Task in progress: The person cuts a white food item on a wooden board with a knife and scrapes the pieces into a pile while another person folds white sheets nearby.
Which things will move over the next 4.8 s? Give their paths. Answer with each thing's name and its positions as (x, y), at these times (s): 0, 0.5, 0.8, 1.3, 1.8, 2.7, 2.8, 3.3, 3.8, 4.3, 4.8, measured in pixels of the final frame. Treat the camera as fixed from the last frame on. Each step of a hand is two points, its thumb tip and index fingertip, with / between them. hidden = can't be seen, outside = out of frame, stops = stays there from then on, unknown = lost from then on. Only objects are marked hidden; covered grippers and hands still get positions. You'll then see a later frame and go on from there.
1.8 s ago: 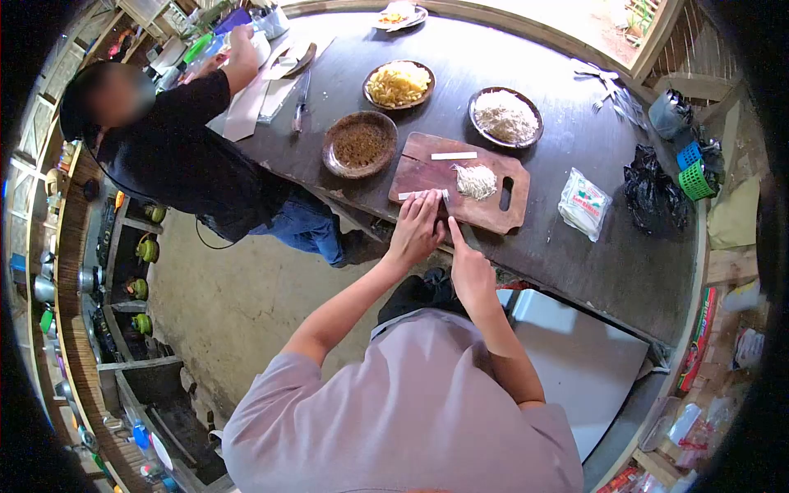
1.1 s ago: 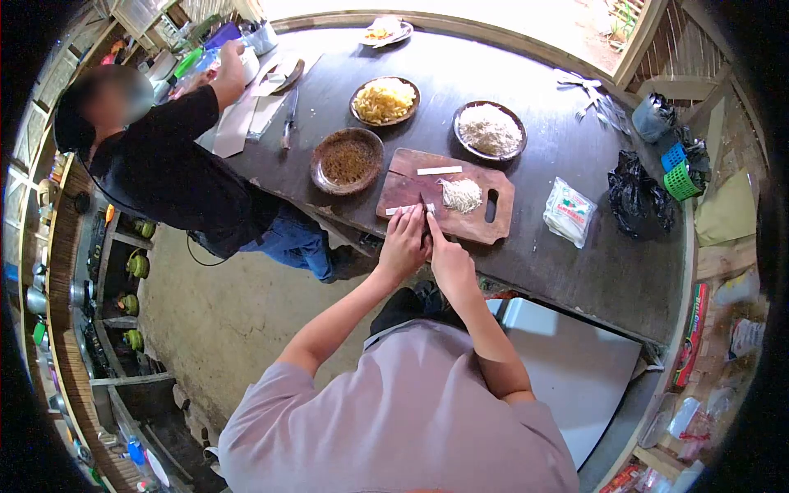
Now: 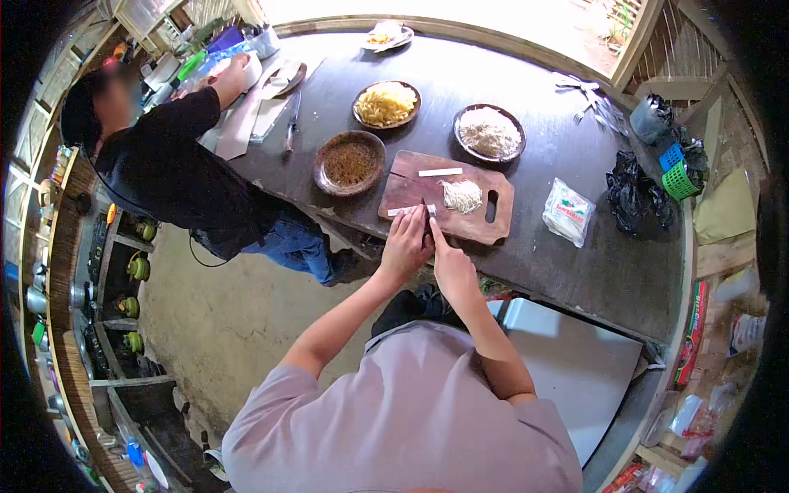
right hand: (439, 247)/(435, 216) (442, 253)/(436, 216) (438, 257)/(440, 226) (430, 257)/(437, 231) (427, 255)/(438, 229) (422, 242)/(432, 217) (424, 249)/(434, 223) (419, 239)/(429, 214) (423, 239)/(430, 214) (438, 248)/(431, 214) (436, 245)/(429, 212)

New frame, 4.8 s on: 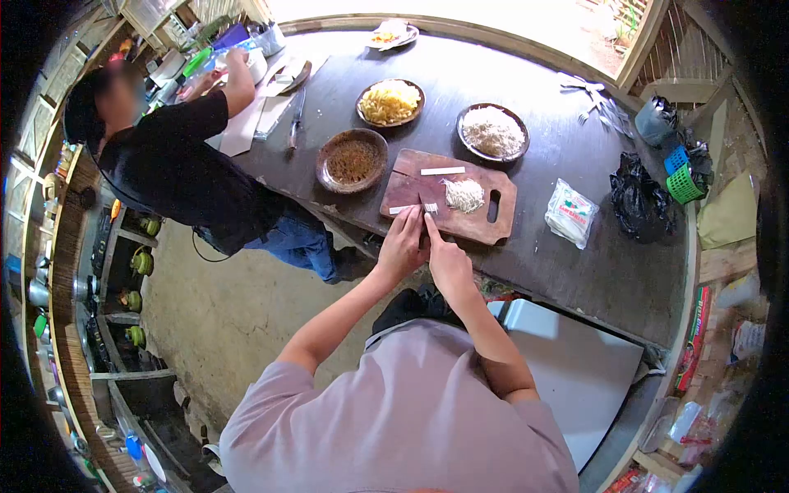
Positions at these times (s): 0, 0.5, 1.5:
right hand: (437, 244)/(430, 211) (443, 259)/(436, 221) (442, 263)/(436, 224)

